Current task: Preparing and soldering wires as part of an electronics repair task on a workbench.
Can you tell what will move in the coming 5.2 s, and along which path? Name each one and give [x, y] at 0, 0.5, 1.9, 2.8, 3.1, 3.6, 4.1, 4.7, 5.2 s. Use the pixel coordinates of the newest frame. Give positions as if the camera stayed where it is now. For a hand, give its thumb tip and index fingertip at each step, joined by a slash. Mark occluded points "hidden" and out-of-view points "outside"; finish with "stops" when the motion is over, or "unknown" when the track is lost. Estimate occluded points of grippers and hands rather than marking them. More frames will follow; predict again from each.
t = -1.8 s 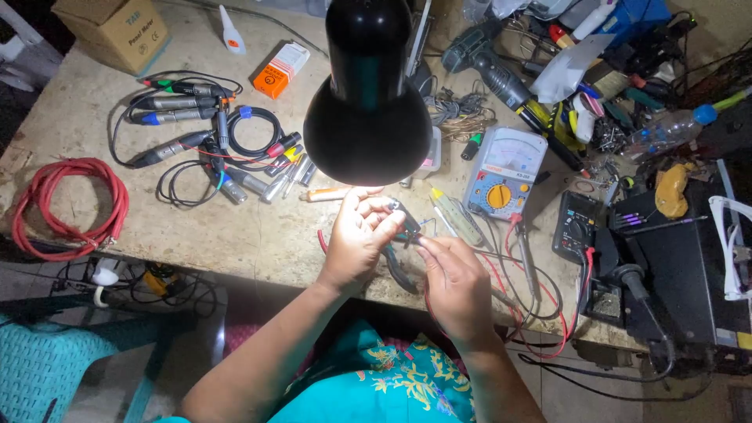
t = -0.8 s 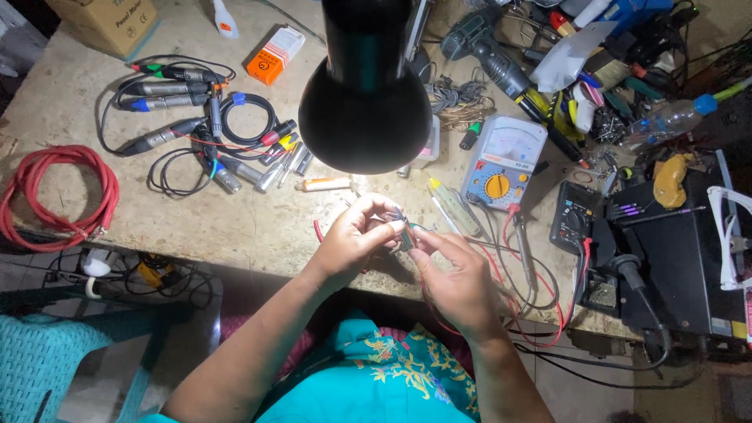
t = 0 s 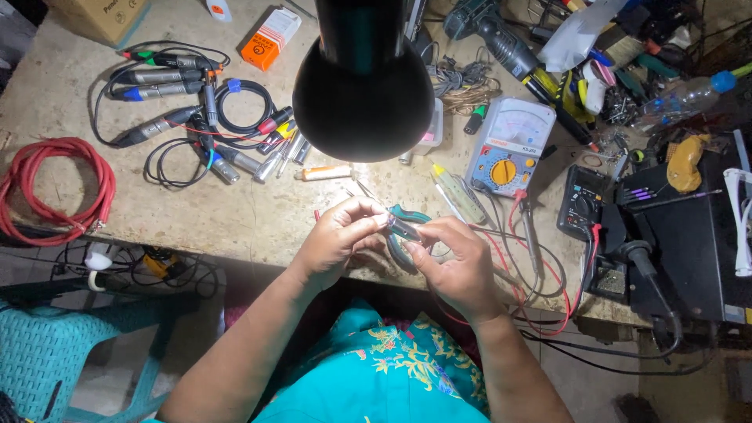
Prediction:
silver metal audio connector: [402, 229] [409, 233] [386, 233] [385, 245] [380, 249] hidden hidden hidden hidden
left hand: [389, 221]/[389, 215] [319, 183]/[321, 187] [368, 244]/[369, 228] [382, 255]/[387, 239] [376, 254]/[386, 237] [336, 173]/[344, 160] [359, 172]/[363, 157] [380, 169]/[382, 151] [381, 168]/[382, 151]
right hand: [405, 244]/[412, 232] [414, 245]/[421, 237] [419, 232]/[415, 224] [400, 245]/[395, 239] [381, 254]/[379, 240] [420, 207]/[421, 207] [399, 172]/[396, 174] [413, 175]/[406, 174] [421, 175]/[413, 177]

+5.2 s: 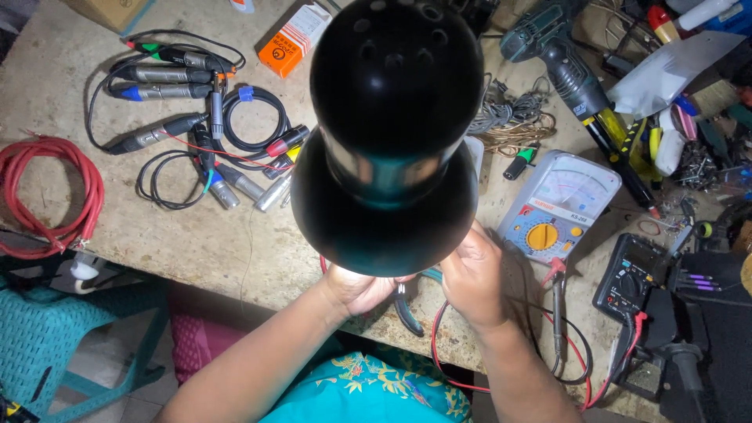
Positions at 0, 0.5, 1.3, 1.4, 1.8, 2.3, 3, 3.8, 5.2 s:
left hand: [394, 222]/[398, 199] [393, 227]/[398, 203] [390, 224]/[392, 198] [390, 225]/[392, 199] [391, 226]/[392, 199] [397, 230]/[397, 202] [393, 232]/[390, 203] [395, 237]/[390, 207] [384, 233]/[384, 205]
right hand: [440, 234]/[429, 235] [445, 230]/[434, 227] [446, 225]/[433, 227] [446, 224]/[432, 227] [446, 226]/[437, 230] [440, 227]/[437, 234] [439, 234]/[433, 228] [440, 244]/[432, 245] [501, 289]/[508, 263]

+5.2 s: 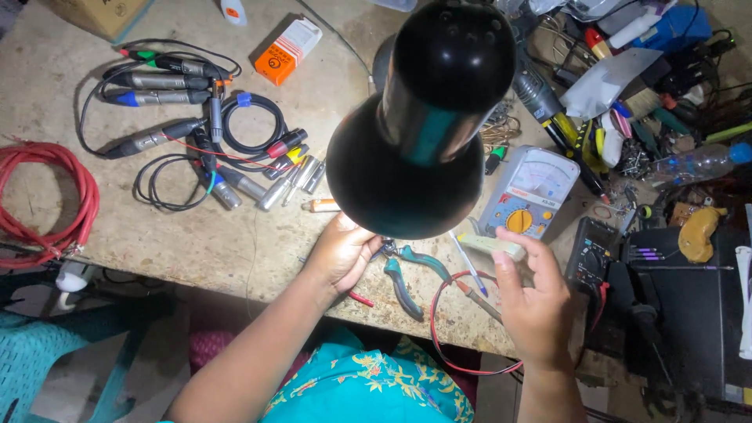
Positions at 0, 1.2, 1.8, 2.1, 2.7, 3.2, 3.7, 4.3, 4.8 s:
pale green utility knife with yellow tip: [490, 246] [508, 236] [505, 238] [501, 238] [497, 242] [497, 237] [492, 246] [491, 251] [496, 265]
left hand: [386, 223]/[384, 198] [427, 229]/[412, 198] [427, 230]/[412, 199] [425, 231]/[412, 200] [424, 231]/[412, 202] [425, 233]/[414, 205] [425, 234]/[414, 207] [425, 236]/[415, 211] [425, 240]/[416, 215]
right hand: [499, 258]/[503, 236] [487, 244]/[548, 222] [481, 245]/[543, 220] [480, 244]/[543, 220] [467, 247]/[541, 222] [462, 238]/[535, 210] [466, 247]/[543, 227] [464, 255]/[524, 234] [480, 270]/[495, 255]

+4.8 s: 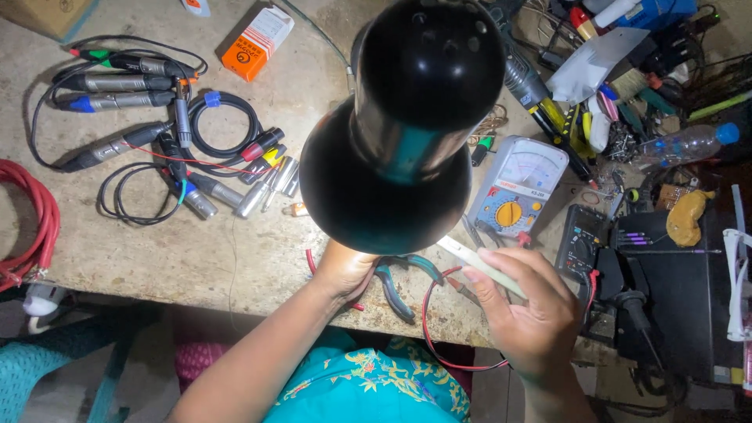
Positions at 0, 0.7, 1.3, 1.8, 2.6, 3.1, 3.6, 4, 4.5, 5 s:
pale green utility knife with yellow tip: [484, 267] [475, 269] [453, 258] [463, 266] [451, 258] [449, 256] [445, 258] [446, 260] [458, 260] [459, 260]
left hand: [411, 240]/[401, 215] [410, 242]/[401, 220] [412, 250]/[403, 230] [416, 253]/[411, 233] [414, 252]/[409, 235] [412, 251]/[407, 232] [411, 248]/[406, 227] stops
right hand: [468, 272]/[483, 257] [464, 278]/[474, 260] [454, 271]/[453, 241] [457, 274]/[451, 253] [454, 265]/[454, 240] [447, 265]/[450, 240] [445, 267]/[450, 244] [450, 264]/[442, 247] [455, 263]/[445, 242] [456, 263]/[448, 243]

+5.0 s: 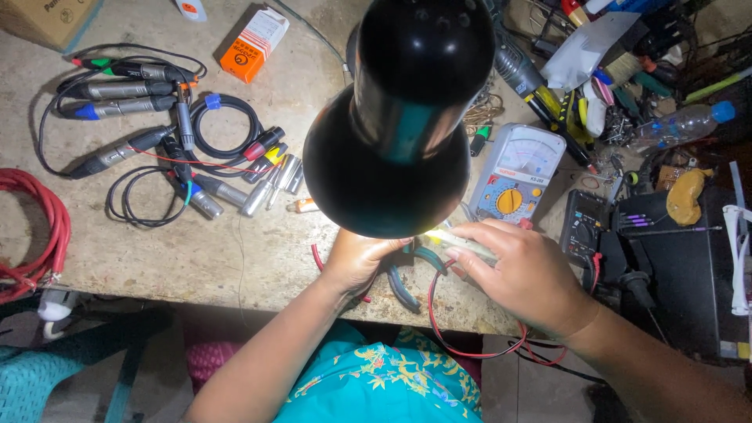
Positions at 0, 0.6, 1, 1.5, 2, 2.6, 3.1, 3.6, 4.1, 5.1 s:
pale green utility knife with yellow tip: [463, 246] [461, 249] [457, 253] [457, 250] [442, 243] [439, 245] [441, 246] [457, 258] [453, 256] [441, 248]
right hand: [460, 249]/[452, 230] [456, 257]/[448, 230] [457, 262]/[448, 231] [455, 253]/[443, 232] [454, 257]/[442, 231] [451, 257]/[435, 228] [453, 256]/[440, 231] [455, 265]/[444, 234] [454, 255]/[440, 231] [448, 256]/[445, 237]

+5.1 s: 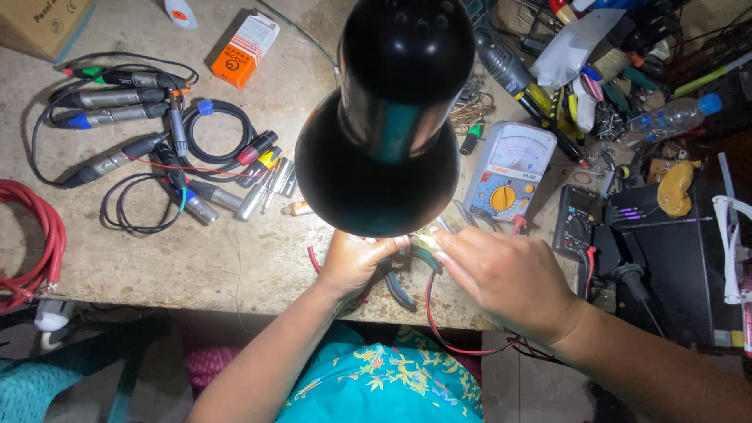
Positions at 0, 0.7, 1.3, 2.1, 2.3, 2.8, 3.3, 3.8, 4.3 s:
pale green utility knife with yellow tip: [436, 246] [443, 251] [464, 235] [442, 232] [450, 227] [448, 230] [444, 232] hidden hidden
left hand: [408, 238]/[405, 213] [407, 243]/[406, 218] [405, 230]/[403, 214] [407, 225]/[404, 202] [406, 226]/[404, 201] [404, 227]/[401, 199] [400, 227]/[397, 195] [399, 230]/[396, 203] [397, 232]/[400, 216]
right hand: [443, 253]/[440, 235] [450, 251]/[431, 237] [461, 239]/[444, 215] [435, 237]/[443, 230] [437, 236]/[448, 236] [440, 232]/[439, 232] [441, 233]/[434, 230] [441, 238]/[428, 221] [432, 239]/[428, 225]

